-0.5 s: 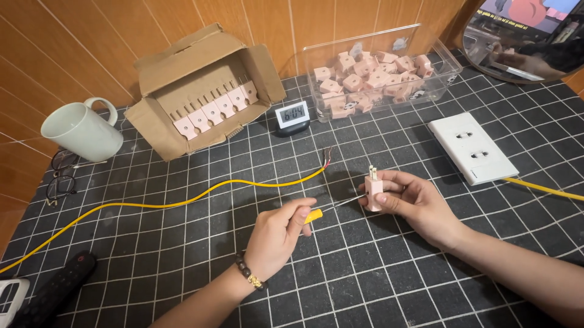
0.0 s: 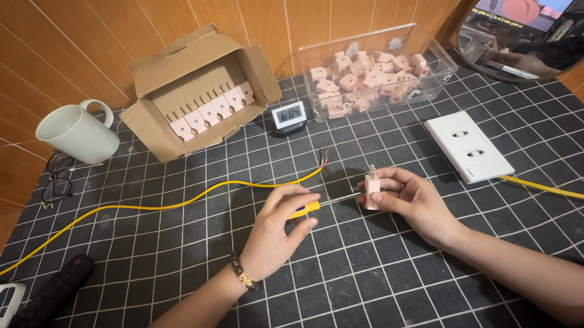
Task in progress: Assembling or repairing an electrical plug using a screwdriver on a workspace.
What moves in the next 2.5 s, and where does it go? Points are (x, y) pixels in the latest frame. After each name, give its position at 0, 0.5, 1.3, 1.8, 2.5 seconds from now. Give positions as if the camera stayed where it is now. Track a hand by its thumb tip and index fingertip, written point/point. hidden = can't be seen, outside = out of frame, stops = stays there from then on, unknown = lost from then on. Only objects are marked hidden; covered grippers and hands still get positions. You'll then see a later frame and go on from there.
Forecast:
pink plug housing: (372, 190) (374, 194) (374, 191) (377, 177) (392, 159)
right hand: (375, 198)/(369, 178) (376, 199)/(379, 179) (375, 191)/(376, 179) (381, 192)/(383, 167) (392, 167)/(396, 145)

